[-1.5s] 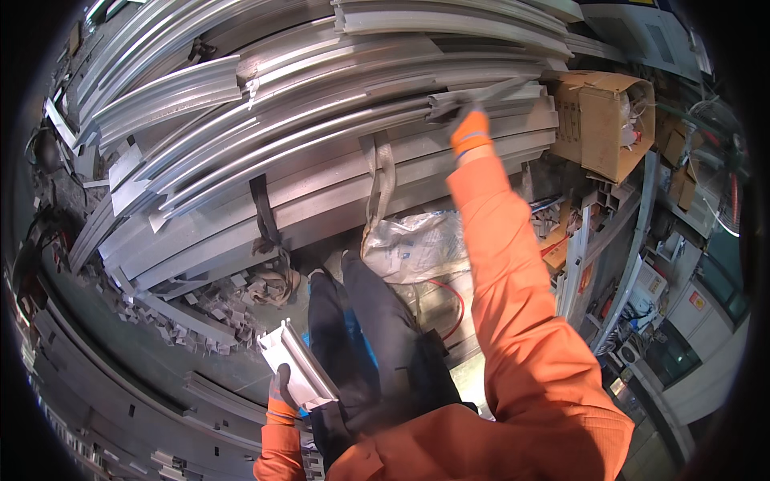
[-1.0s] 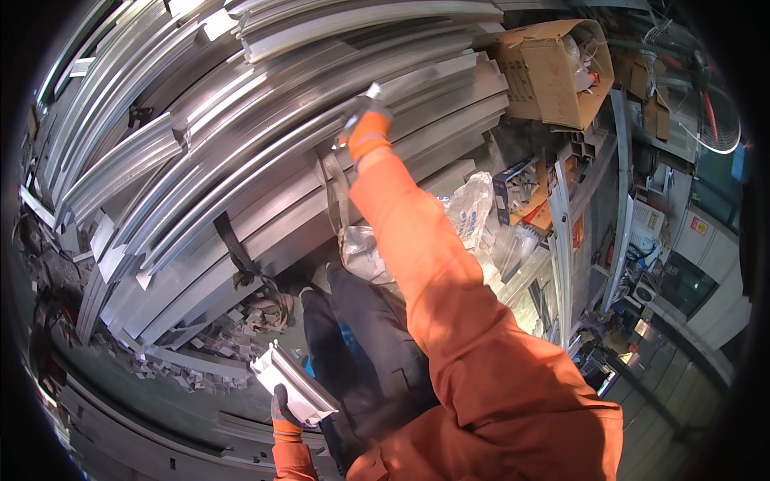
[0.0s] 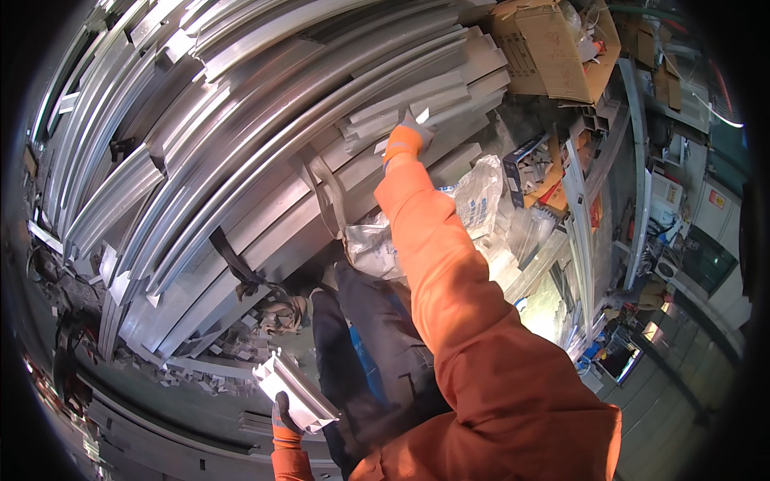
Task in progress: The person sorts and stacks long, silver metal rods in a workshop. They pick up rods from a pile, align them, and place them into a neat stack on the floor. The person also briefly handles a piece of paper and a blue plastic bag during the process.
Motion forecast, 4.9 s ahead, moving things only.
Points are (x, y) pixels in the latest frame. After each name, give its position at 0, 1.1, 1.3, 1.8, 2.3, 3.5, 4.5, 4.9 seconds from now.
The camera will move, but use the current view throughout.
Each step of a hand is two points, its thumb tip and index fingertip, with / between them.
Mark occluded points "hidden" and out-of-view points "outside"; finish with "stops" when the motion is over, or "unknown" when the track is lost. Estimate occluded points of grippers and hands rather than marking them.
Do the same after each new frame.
short wide aluminium profile: (295, 391) (309, 400) (294, 397) (306, 465) outside outside outside outside
bunch of thin metal strips: (404, 130) (367, 31) (422, 30) (635, 93) (290, 458) (146, 447) (117, 435) (102, 439)
left hand: (295, 404)/(292, 394) (290, 405)/(301, 393) (283, 406)/(289, 393) (312, 466)/(295, 465) outside/(324, 477) outside outside outside
right hand: (402, 104)/(417, 121) (369, 54)/(387, 42) (462, 26)/(475, 21) (631, 71)/(622, 63) (274, 465)/(271, 446) (155, 450)/(152, 444) (131, 445)/(129, 437) (97, 439)/(93, 433)

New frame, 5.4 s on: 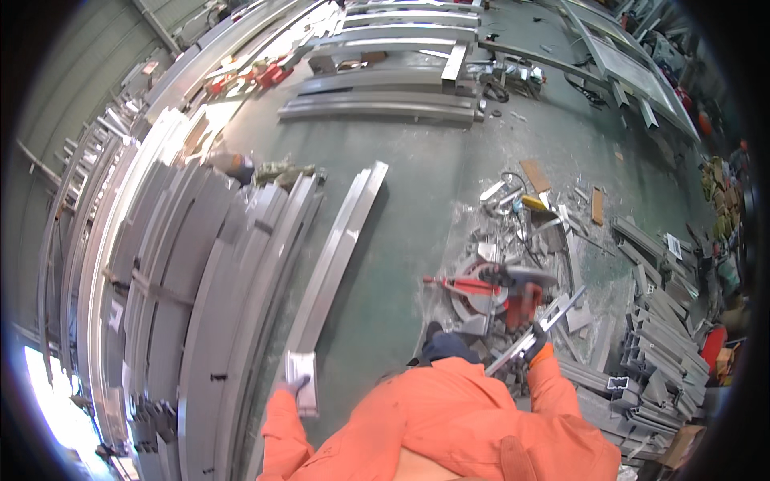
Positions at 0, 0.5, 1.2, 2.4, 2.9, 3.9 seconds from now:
short wide aluminium profile: (301, 381) (294, 323) (342, 109) (427, 51) (428, 67) (553, 59)
bunch of thin metal strips: (540, 328) (497, 256) (514, 177) (476, 41) (531, 79) (569, 137)
left hand: (305, 380)/(288, 378) (299, 322)/(285, 330) (345, 106)/(336, 105) (430, 45)/(424, 54) (440, 66)/(422, 70) (556, 60)/(553, 56)
right hand: (533, 320)/(528, 322) (476, 267)/(475, 266) (488, 188)/(487, 195) (476, 39)/(472, 47) (531, 78)/(528, 81) (578, 144)/(575, 141)

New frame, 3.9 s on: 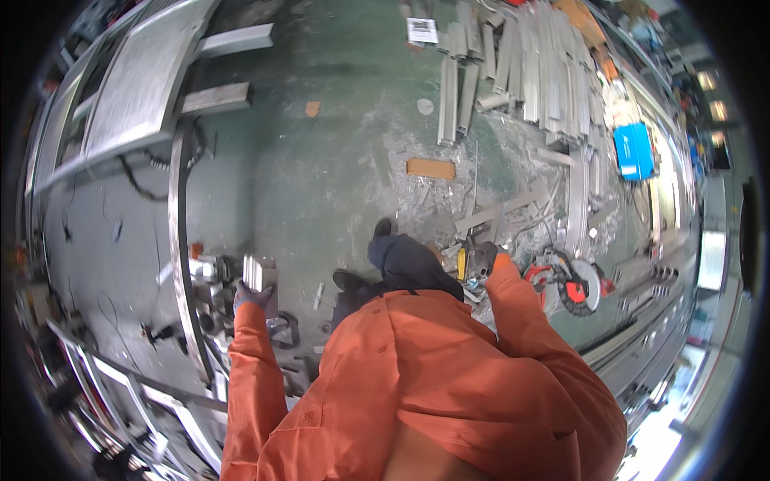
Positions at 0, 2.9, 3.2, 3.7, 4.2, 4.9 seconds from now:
short wide aluminium profile: (260, 285) outside outside outside outside outside
bunch of thin metal strips: (470, 259) (394, 2) outside outside outside (418, 14)
left hand: (270, 284)/(238, 280) outside outside outside outside outside
right hand: (482, 246)/(480, 250) outside/(406, 2) outside outside outside (422, 2)/(414, 3)

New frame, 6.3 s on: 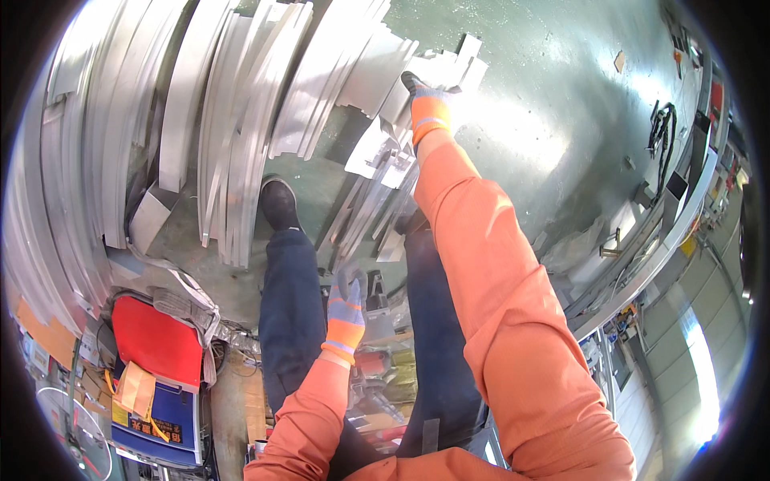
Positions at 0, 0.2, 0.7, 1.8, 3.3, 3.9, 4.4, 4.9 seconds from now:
short wide aluminium profile: (409, 94) (389, 75) (428, 61) stops
left hand: (358, 280)/(353, 266) (354, 280)/(352, 268) (358, 280)/(357, 266) (270, 434)/(255, 426) unknown
right hand: (401, 73)/(438, 86) (361, 84)/(388, 60) (402, 110)/(418, 95) (600, 346)/(595, 323) (477, 370)/(475, 341) (519, 354)/(525, 336) (342, 436)/(347, 416) (261, 456)/(260, 416)

